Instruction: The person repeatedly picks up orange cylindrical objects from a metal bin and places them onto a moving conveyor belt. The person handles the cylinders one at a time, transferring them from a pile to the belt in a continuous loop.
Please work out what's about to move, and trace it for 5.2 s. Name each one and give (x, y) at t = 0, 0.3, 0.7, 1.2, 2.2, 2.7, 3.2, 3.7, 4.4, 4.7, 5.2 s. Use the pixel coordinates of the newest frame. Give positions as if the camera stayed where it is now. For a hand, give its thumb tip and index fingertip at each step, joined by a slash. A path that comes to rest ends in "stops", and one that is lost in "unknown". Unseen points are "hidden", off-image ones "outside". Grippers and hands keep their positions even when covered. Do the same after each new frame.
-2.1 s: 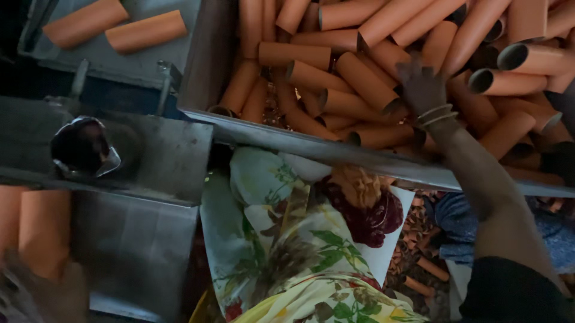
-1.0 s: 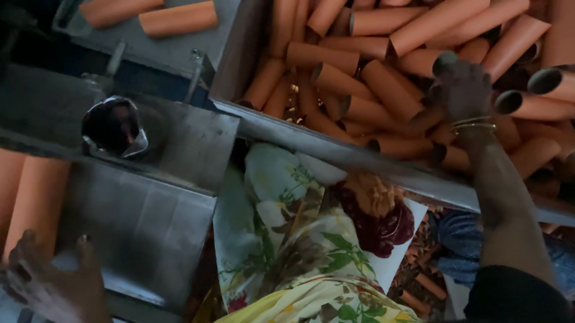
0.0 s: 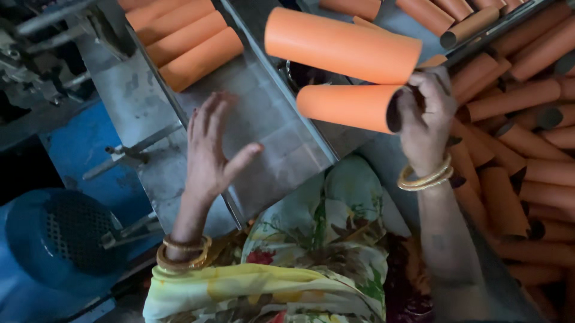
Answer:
orange cardboard tube: (341, 47) (285, 80) (254, 119) (220, 66) (293, 50) hidden hidden hidden hidden hidden hidden
orange cardboard tube: (350, 108) (304, 129) (289, 134) (243, 87) (287, 72) (287, 72) hidden hidden hidden hidden hidden
orange cardboard tube: (503, 202) (503, 202) (503, 202) (518, 196) (365, 164) (239, 93) (303, 79) (303, 79) (303, 79) hidden hidden
orange cardboard tube: hidden hidden hidden hidden (556, 199) (489, 197) (541, 154) (284, 114) (277, 81) stops
orange cardboard tube: (501, 219) (501, 219) (501, 219) (501, 219) (501, 219) (501, 219) (500, 217) (499, 215) (551, 183) (538, 187) (252, 110)
orange cardboard tube: hidden hidden hidden hidden hidden hidden hidden hidden hidden outside (510, 249)
left hand: (260, 147)/(229, 98) (281, 174)/(249, 120) (281, 159)/(269, 105) (244, 129)/(229, 92) (331, 184)/(348, 136) (211, 126)/(211, 93) (342, 180)/(353, 134) (254, 144)/(252, 106) (277, 145)/(274, 111) (370, 211)/(391, 163) (242, 138)/(242, 100)
right hand: (406, 95)/(405, 90) (368, 113)/(362, 100) (306, 118)/(302, 103) (480, 138)/(481, 121) (437, 186)/(443, 172) (493, 221)/(513, 208) (527, 193)/(570, 172) (468, 185)/(463, 169) (515, 195)/(544, 169) (463, 233)/(504, 197) (541, 206)/(559, 192)

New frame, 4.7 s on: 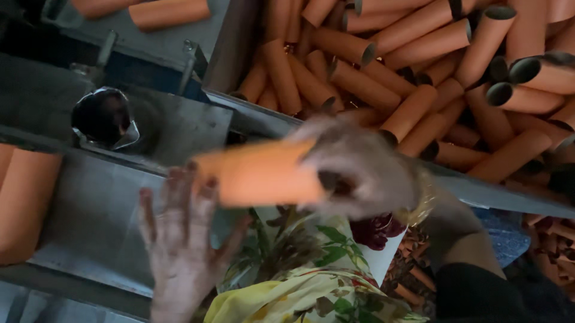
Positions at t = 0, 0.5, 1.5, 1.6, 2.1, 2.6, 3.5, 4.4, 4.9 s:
orange cardboard tube: (259, 174) (78, 208) (18, 202) (18, 202) (18, 202) (18, 202) hidden hidden hidden
orange cardboard tube: (409, 114) (403, 117) (324, 62) (275, 116) (90, 202) (31, 212) outside hidden hidden
orange cardboard tube: (342, 45) (342, 45) (342, 45) (342, 45) (342, 38) (344, 21) (83, 217) outside outside
orange cardboard tube: hidden hidden hidden hidden hidden hidden (420, 18) (236, 169) (68, 218)
left hand: (241, 223)/(206, 180) (103, 233)/(55, 210) (225, 215)/(180, 178) (236, 217)/(198, 179) (113, 229)/(60, 202) (113, 220)/(67, 202) (113, 241)/(51, 213) (234, 225)/(187, 172) (96, 243)/(36, 219)
right hand: (299, 204)/(292, 156) (397, 67)/(400, 45) (370, 95)/(359, 88) (345, 142)/(332, 140) (368, 70)/(367, 48) (347, 43)/(356, 13) (440, 29)/outside (275, 180)/(253, 181) (390, 56)/(406, 27)

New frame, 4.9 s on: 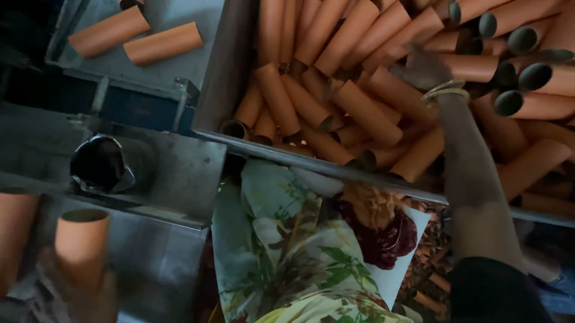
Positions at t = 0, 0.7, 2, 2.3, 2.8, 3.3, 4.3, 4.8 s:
orange cardboard tube: (82, 247) outside outside outside hidden hidden hidden hidden
orange cardboard tube: (399, 93) (295, 113) (22, 240) (12, 241) (12, 241) (12, 241) hidden hidden
orange cardboard tube: hidden hidden (351, 109) (355, 97) (243, 248) (80, 230) outside outside
orange cardboard tube: hidden hidden (406, 100) (406, 100) (406, 100) (411, 94) (160, 204) (73, 229)
orange cardboard tube: hidden hidden hidden (368, 122) (368, 122) (368, 122) (362, 109) (361, 105)
orange cardboard tube: hidden hidden hidden hidden (372, 106) (372, 106) (372, 106) (395, 99)
left hand: (108, 269)/(52, 247) (197, 248)/(124, 219) (114, 257)/(67, 245) (156, 244)/(114, 221) (238, 251)/(207, 212) (97, 261)/(49, 237) (172, 234)/(126, 202) (91, 259)/(44, 244)
right hand: (389, 73)/(404, 45) (306, 160)/(296, 95) (331, 113)/(340, 89) (356, 84)/(364, 45) (261, 253)/(237, 200) (390, 81)/(385, 69) (297, 120)/(286, 96) (350, 101)/(342, 81)

